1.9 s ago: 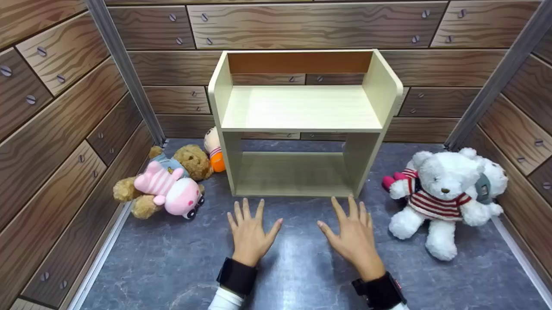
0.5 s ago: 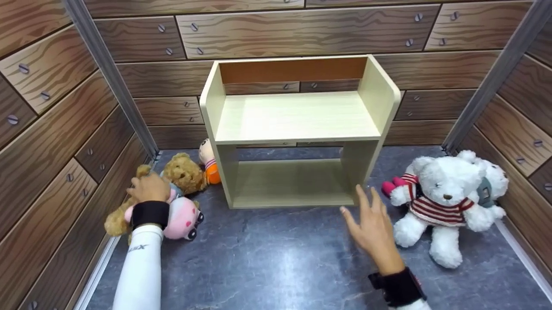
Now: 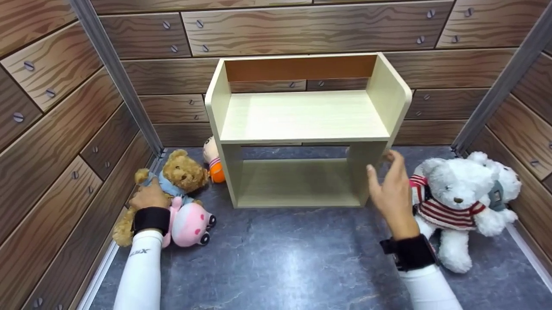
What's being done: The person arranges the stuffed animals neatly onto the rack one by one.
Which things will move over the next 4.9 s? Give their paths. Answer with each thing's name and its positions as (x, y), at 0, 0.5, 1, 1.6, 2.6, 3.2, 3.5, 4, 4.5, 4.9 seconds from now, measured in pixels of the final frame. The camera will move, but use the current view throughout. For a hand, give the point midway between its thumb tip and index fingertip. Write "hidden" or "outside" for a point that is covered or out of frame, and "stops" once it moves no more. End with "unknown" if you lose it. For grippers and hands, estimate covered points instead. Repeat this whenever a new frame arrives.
brown teddy bear in blue shirt: (164, 188) (165, 187) (164, 187) (148, 175) (135, 153) (131, 143) (135, 140) (158, 146) (194, 172) (225, 185)
light pink plush with striped body: (183, 224) (183, 223) (183, 222) (176, 211) (167, 211) (156, 232) (142, 239) (109, 253) (128, 245) (128, 245)
left hand: (174, 191) (177, 191) (175, 193) (158, 179) (144, 154) (143, 143) (147, 141) (167, 149) (202, 176) (230, 185)
right hand: (384, 163) (390, 140) (388, 137) (392, 136) (393, 137) unknown

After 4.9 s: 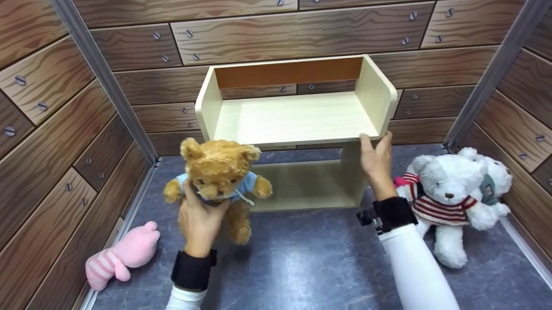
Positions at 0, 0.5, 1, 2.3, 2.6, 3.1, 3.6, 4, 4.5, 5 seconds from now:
brown teddy bear in blue shirt: (217, 189) (252, 192) (253, 183) (259, 165) (259, 163) (259, 164) stops
left hand: (224, 190) (255, 192) (256, 183) (259, 157) (260, 156) (260, 161) (261, 162) (258, 161) stops

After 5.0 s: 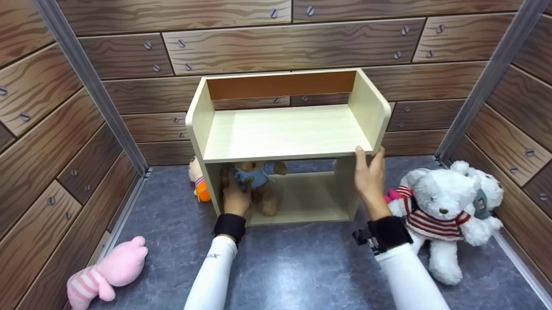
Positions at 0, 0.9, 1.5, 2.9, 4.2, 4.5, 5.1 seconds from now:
white teddy bear in red striped sweater: (436, 222) (436, 222) (435, 219) (440, 222) (330, 215) (313, 205) (311, 182)
left hand: (249, 177) (234, 196) (232, 196) (234, 197) (252, 208) (269, 204) (284, 189)
right hand: (372, 150) (400, 196) (445, 219) (449, 223) (338, 209) (325, 196) (329, 166)

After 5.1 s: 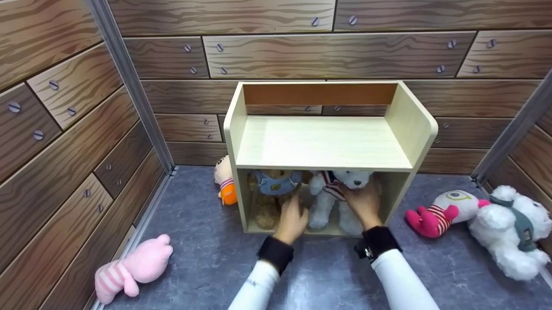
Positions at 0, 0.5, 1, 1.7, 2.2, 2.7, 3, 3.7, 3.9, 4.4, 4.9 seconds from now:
white teddy bear in red striped sweater: (340, 195) (339, 192) (333, 191) (320, 188) (316, 189) stops
left hand: (311, 200) (314, 186) (313, 184) (303, 184) (295, 210) (297, 201) (297, 200) (298, 201) (298, 202) (299, 203) (298, 207)
right hand: (359, 180) (355, 178) (351, 175) (331, 172) (326, 178) (327, 177) (328, 178) (331, 178) (330, 178) (330, 177) (332, 182)

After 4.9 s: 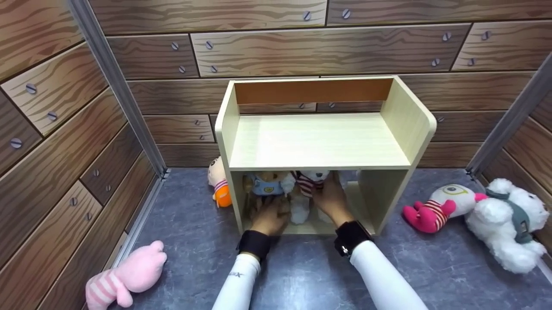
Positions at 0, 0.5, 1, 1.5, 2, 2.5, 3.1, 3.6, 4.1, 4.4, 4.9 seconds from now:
white teddy bear in green vest: (510, 223) (510, 223) (510, 223) (513, 221) (514, 223) (503, 217) (494, 215) (480, 215) (490, 220) (497, 223) (523, 232)
magenta and white plush with glasses: (443, 208) (443, 208) (443, 208) (443, 208) (443, 208) (438, 209) (431, 208) (417, 210) (423, 215) stops
left hand: (295, 207) (290, 211) (289, 217) (290, 219) (289, 220) stops
right hand: (329, 180) (336, 191) (408, 218) (513, 219) (512, 223) (501, 221) (499, 216) (489, 221) unknown

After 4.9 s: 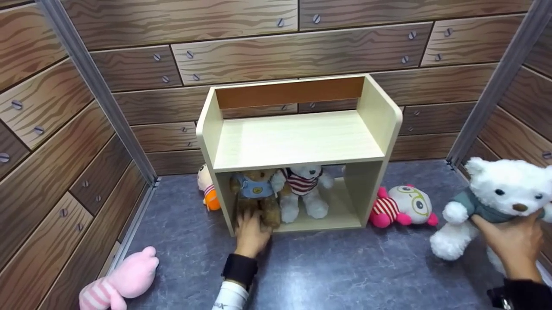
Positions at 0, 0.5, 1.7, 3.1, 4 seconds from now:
white teddy bear in green vest: (493, 213) (396, 231) (334, 200) (331, 189) (329, 187)
left hand: (276, 221) (297, 224) (166, 264) (319, 192) (324, 193)
right hand: (501, 213) (405, 232) (343, 198) (350, 178) (347, 177)

